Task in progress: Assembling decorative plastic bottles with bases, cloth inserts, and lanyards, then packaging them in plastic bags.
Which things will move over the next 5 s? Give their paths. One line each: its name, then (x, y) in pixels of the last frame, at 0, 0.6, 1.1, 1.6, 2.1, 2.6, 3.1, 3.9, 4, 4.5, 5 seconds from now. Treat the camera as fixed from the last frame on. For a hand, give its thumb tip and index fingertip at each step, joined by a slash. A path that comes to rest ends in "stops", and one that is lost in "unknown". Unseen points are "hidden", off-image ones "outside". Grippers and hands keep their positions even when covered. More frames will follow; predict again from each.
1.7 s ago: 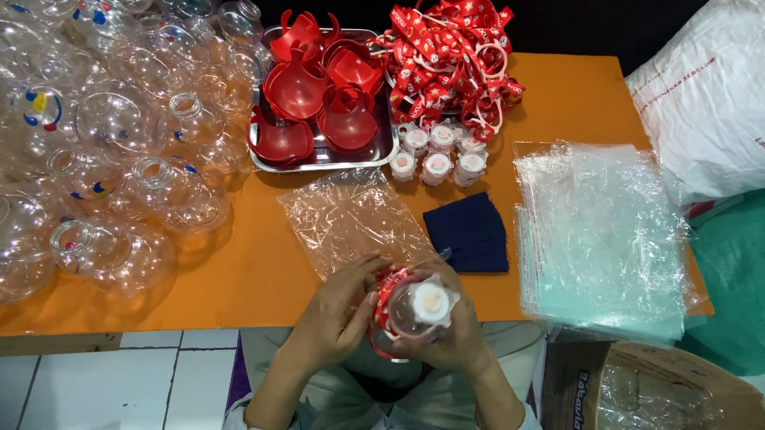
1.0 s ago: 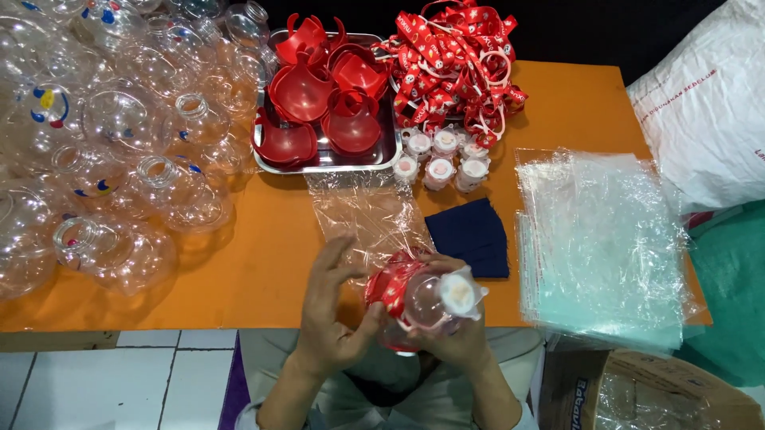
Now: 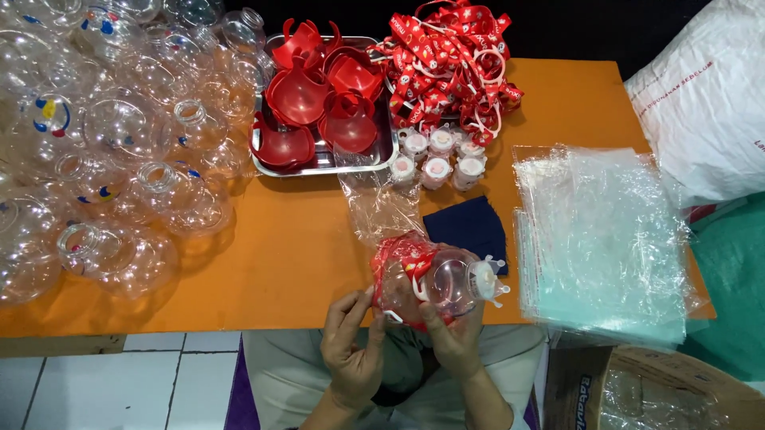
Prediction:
clear bottle with white cap and red lanyard: (430, 281) (428, 272) (410, 260) (400, 260) (404, 260) (402, 256) (396, 255) (398, 254) (396, 257) (400, 251) (402, 243)
clear plastic bag: (382, 215) (393, 220) (387, 235) (387, 238) (391, 240) (392, 239) (393, 239) (388, 231) (387, 230) (395, 237) (394, 242)
left hand: (378, 316)/(369, 291) (395, 315)/(387, 298) (382, 290)/(379, 270) (362, 276)/(360, 257) (430, 302)/(383, 214) (420, 279)/(387, 230) (414, 284)/(384, 229) (388, 281)/(387, 225) (383, 277)/(386, 227) (390, 296)/(349, 259) (400, 293)/(398, 315)
right hand: (425, 302)/(455, 253) (401, 298)/(463, 261) (385, 283)/(440, 244) (402, 300)/(425, 234) (432, 303)/(452, 249) (438, 276)/(433, 277) (422, 250)/(431, 254) (375, 292)/(399, 218) (377, 296)/(395, 227) (398, 283)/(422, 230) (396, 280)/(422, 226)

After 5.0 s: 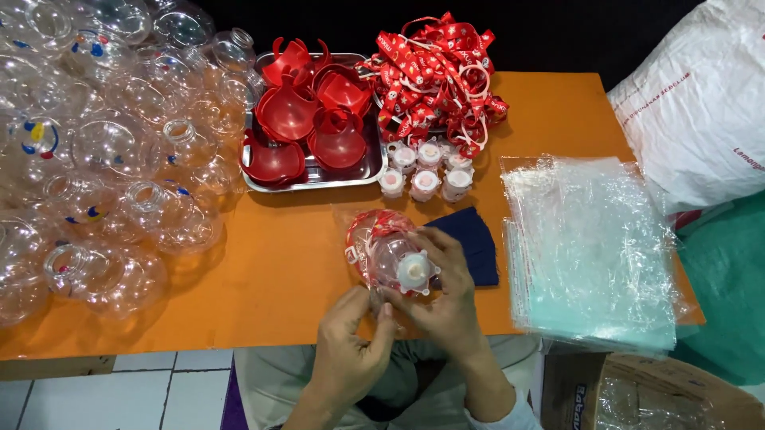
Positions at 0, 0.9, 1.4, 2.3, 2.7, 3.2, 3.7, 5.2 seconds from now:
clear bottle with white cap and red lanyard: (390, 253) (380, 252) (396, 250) (407, 257) (389, 260) (372, 266) (381, 283) (363, 258)
clear plastic bag: (381, 253) (376, 261) (395, 250) (409, 251) (398, 257) (366, 259) (376, 271) (349, 257)
left hand: (388, 303)/(387, 326) (397, 306)/(404, 322) (344, 287)/(325, 228) (415, 278)/(426, 232) (400, 265)/(389, 242) (342, 292)/(345, 258) (352, 288)/(359, 269) (378, 284)/(388, 287)
right hand: (384, 290)/(408, 236) (375, 260)/(392, 223) (390, 267)/(396, 216) (428, 249)/(420, 251) (422, 240)/(413, 246) (407, 250)/(401, 262) (389, 292)/(385, 259) (394, 257)/(411, 246)

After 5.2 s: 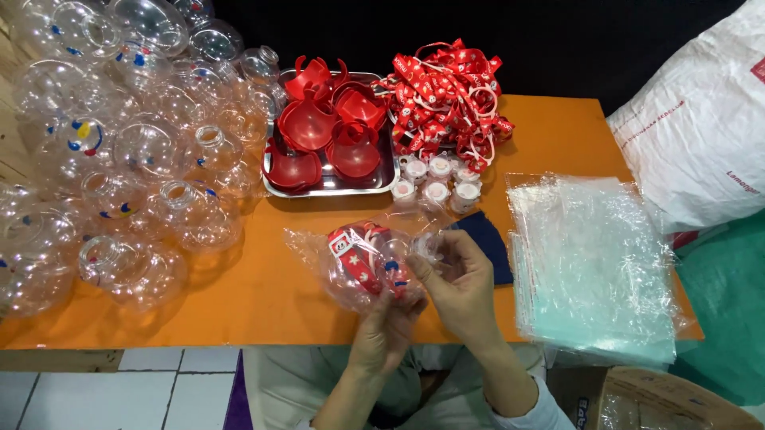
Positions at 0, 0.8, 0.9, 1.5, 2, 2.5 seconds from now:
clear bottle with white cap and red lanyard: (378, 260) (394, 280) (398, 281) (400, 280) (399, 281) (406, 284)
clear plastic bag: (365, 259) (389, 270) (393, 272) (399, 276) (399, 278) (406, 285)
left hand: (390, 288)/(399, 291) (372, 302)/(349, 232) (378, 291)/(378, 251) (367, 262)/(370, 271) (360, 248)/(353, 264) (369, 265)/(385, 271)
right hand: (409, 259)/(426, 250) (410, 312)/(411, 269) (424, 299)/(422, 272) (443, 255)/(437, 277) (444, 250)/(447, 285) (435, 273)/(428, 271)

